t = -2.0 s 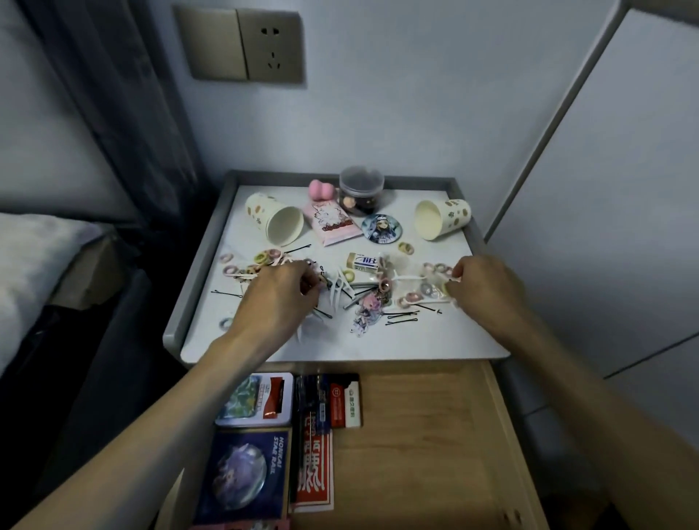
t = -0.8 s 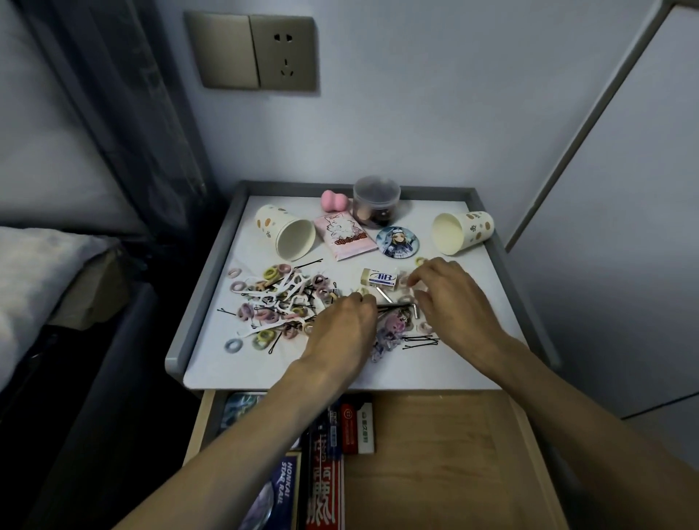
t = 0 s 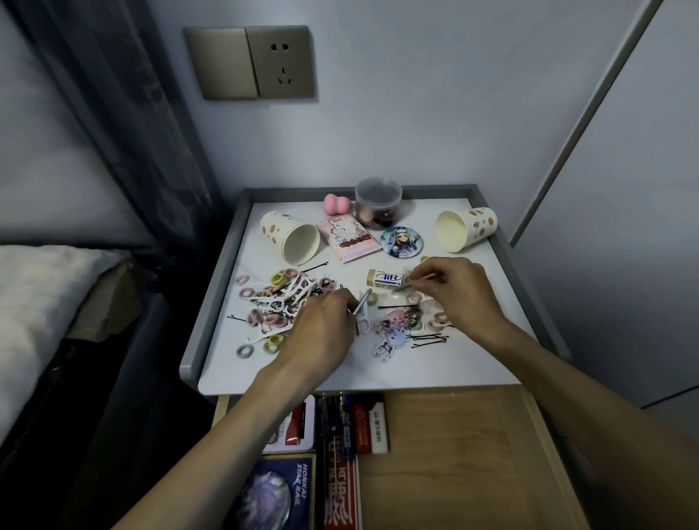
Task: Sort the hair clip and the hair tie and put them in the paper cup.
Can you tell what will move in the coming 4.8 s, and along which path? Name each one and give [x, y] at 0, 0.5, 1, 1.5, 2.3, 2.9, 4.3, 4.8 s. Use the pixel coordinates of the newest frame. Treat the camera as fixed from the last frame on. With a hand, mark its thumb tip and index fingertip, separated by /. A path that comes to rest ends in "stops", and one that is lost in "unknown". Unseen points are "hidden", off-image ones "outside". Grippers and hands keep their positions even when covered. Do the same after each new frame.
silver hex keys: [362, 303] [345, 293] [362, 321] [365, 339] [360, 349] [349, 340] [362, 433] [357, 442]
eraser in white and blue sleeve: [384, 280] [384, 280] [384, 280] [384, 280] [384, 280] [381, 278] [422, 500] [422, 500]
left hand: [345, 310]/[352, 313] [338, 299]/[347, 299] [356, 311]/[361, 334] [370, 323]/[378, 336] [362, 328]/[359, 329] [337, 324]/[337, 319] [356, 429]/[357, 428] [354, 430]/[358, 436]
right hand: [415, 279]/[410, 275] [398, 278]/[391, 258] [370, 307]/[366, 286] [367, 302]/[367, 299] [363, 321]/[363, 324] [375, 285]/[376, 263] [383, 449]/[378, 454] [374, 465]/[373, 473]

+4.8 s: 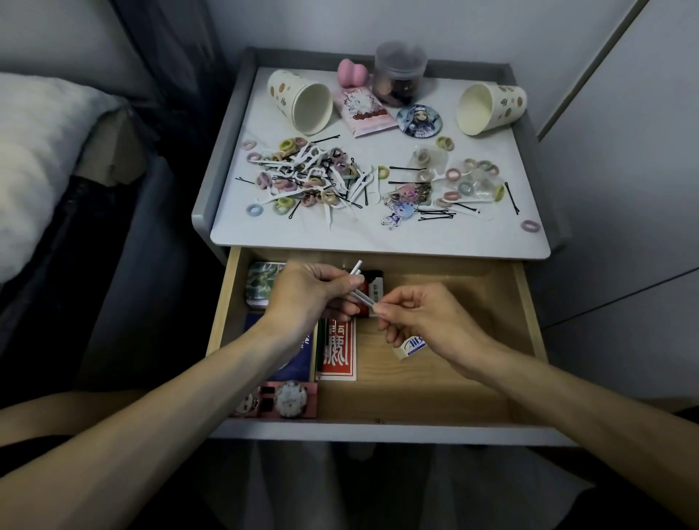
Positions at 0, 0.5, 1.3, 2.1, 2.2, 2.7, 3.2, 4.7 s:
silver hex keys: [360, 292] [369, 370] [396, 297] [391, 300] [390, 300] [387, 299] stops
eraser in white and blue sleeve: [410, 346] [410, 346] [410, 346] [410, 346] [410, 346] [410, 346] [407, 354] [395, 297]
left hand: [359, 280]/[361, 287] [241, 268]/[220, 254] [231, 273]/[234, 254] [240, 272]/[239, 259] [243, 271]/[241, 257] [242, 270]/[241, 258] [240, 273]/[237, 262] [242, 273]/[241, 265]
right hand: [374, 311]/[373, 317] [379, 377]/[383, 393] [399, 310]/[402, 318] [398, 296]/[399, 291] [396, 294]/[396, 288] [389, 292]/[389, 287] [399, 364]/[420, 325] [393, 320]/[395, 282]

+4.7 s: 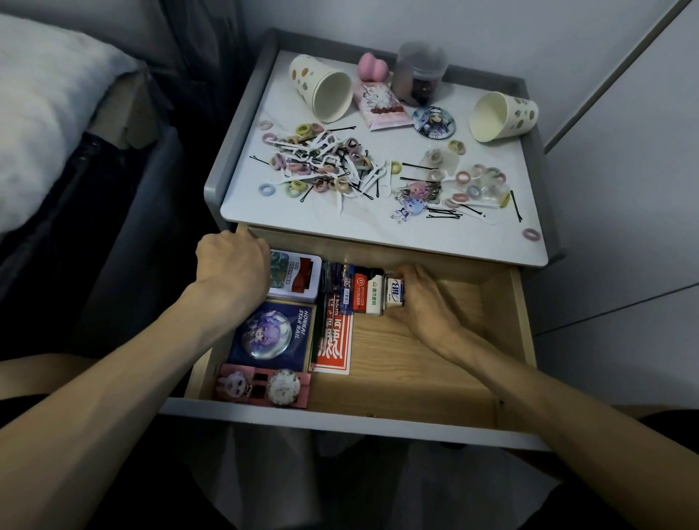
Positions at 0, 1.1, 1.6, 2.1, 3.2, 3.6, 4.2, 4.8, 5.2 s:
pink cartoon packet: [381, 105] [381, 105] [387, 93] [343, 89] [411, 211] [422, 204] [437, 188] [524, 191] [507, 195]
pink makeup sponge: [372, 68] [372, 68] [372, 68] [372, 68] [440, 180] [451, 180] [477, 185] [569, 192] [553, 194]
cartoon character keychains: [414, 199] [414, 199] [414, 199] [414, 199] hidden hidden hidden [430, 192] [422, 190]
left hand: [249, 251]/[248, 244] [394, 145]/[385, 128] [407, 96]/[404, 98] [339, 79]/[334, 52] [442, 161]/[451, 194] [448, 187]/[450, 198] [452, 204]/[458, 177] [430, 209]/[416, 175] [428, 207]/[410, 176]
right hand: [389, 314]/[395, 277] [426, 133]/[425, 115] [397, 107]/[399, 108] [399, 41]/[389, 55] [414, 196]/[421, 165] [451, 176]/[461, 162] [475, 181]/[474, 168] [578, 173]/[592, 159] [557, 178]/[569, 165]

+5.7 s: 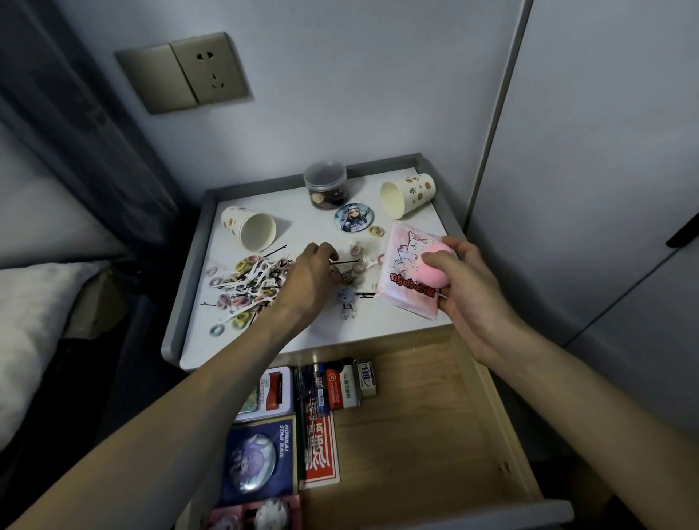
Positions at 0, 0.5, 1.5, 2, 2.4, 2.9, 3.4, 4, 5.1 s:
pink cartoon packet: [413, 270] [413, 274] [415, 414] [421, 388] [423, 379] [421, 375] [425, 384] [427, 381] [432, 376]
pink makeup sponge: [436, 266] [436, 268] [416, 389] [421, 382] [424, 377] [424, 373] hidden hidden [447, 361]
cartoon character keychains: [346, 293] [343, 318] [332, 388] [338, 404] [334, 405] [336, 404] [338, 406] [336, 403] [330, 401]
left hand: [333, 275]/[331, 256] [357, 295]/[337, 278] [332, 372]/[339, 364] [337, 395]/[345, 389] [331, 394]/[340, 389] [333, 395]/[342, 388] [334, 396]/[343, 390] [328, 393]/[343, 389] [325, 387]/[337, 368]
right hand: [424, 256]/[435, 238] [426, 259]/[434, 242] [407, 394]/[403, 377] [440, 391]/[436, 361] [416, 418]/[406, 367] [421, 414]/[405, 367] [445, 379]/[428, 349] [455, 384]/[443, 357] [330, 398]/[334, 392]

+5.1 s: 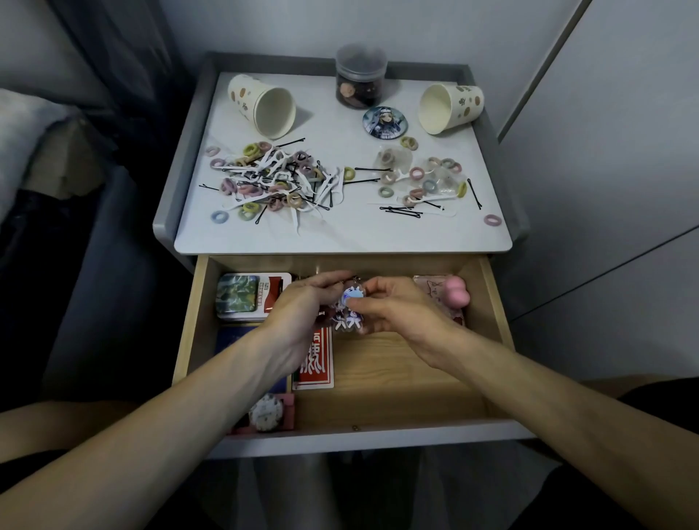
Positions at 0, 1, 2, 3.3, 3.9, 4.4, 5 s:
cartoon character keychains: [348, 307] [345, 340] [345, 340] [345, 348] stops
small clear plastic bags: [422, 174] [422, 174] [422, 174] [434, 152] [412, 145] [372, 304] [364, 315]
left hand: [339, 295]/[354, 279] [331, 316]/[342, 308] [339, 298]/[344, 294] [397, 146]/[386, 129] [377, 136]/[377, 113] [385, 285]/[376, 303] [360, 302]/[359, 314]
right hand: [345, 305]/[348, 301] [345, 334]/[347, 341] [365, 297]/[352, 292] [446, 164]/[456, 154] [438, 152]/[436, 153] [381, 285]/[378, 281] [376, 314]/[384, 297]

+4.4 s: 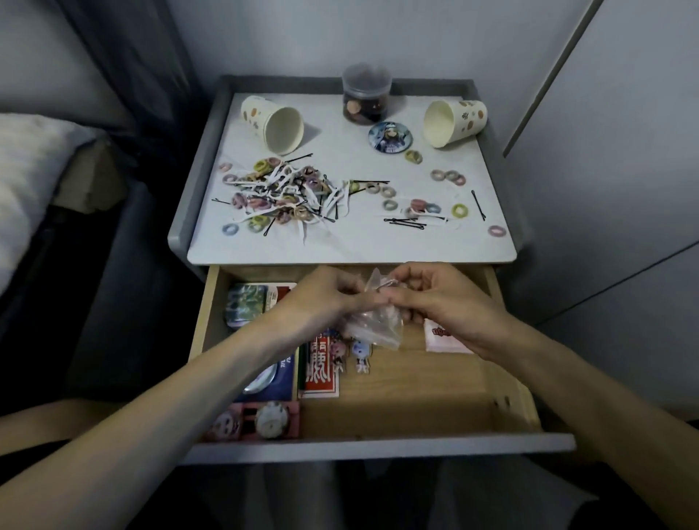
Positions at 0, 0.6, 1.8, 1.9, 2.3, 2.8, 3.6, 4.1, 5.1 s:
small clear plastic bags: [375, 314] [367, 325] [358, 315] [356, 318] [359, 321] [365, 322] [372, 322] [376, 320] [402, 311]
left hand: [386, 296]/[378, 312] [364, 312]/[363, 324] [358, 310]/[358, 301] [357, 297]/[360, 303] [349, 294]/[357, 302] [345, 297]/[348, 305] [368, 308]/[365, 309] [365, 307]/[364, 319] [341, 307]/[346, 301]
right hand: [383, 295]/[380, 291] [379, 324]/[387, 307] [364, 327]/[368, 311] [363, 330]/[364, 315] [362, 326]/[363, 309] [365, 320]/[368, 300] [381, 292]/[378, 302] [393, 283]/[387, 294] [399, 307]/[396, 298]

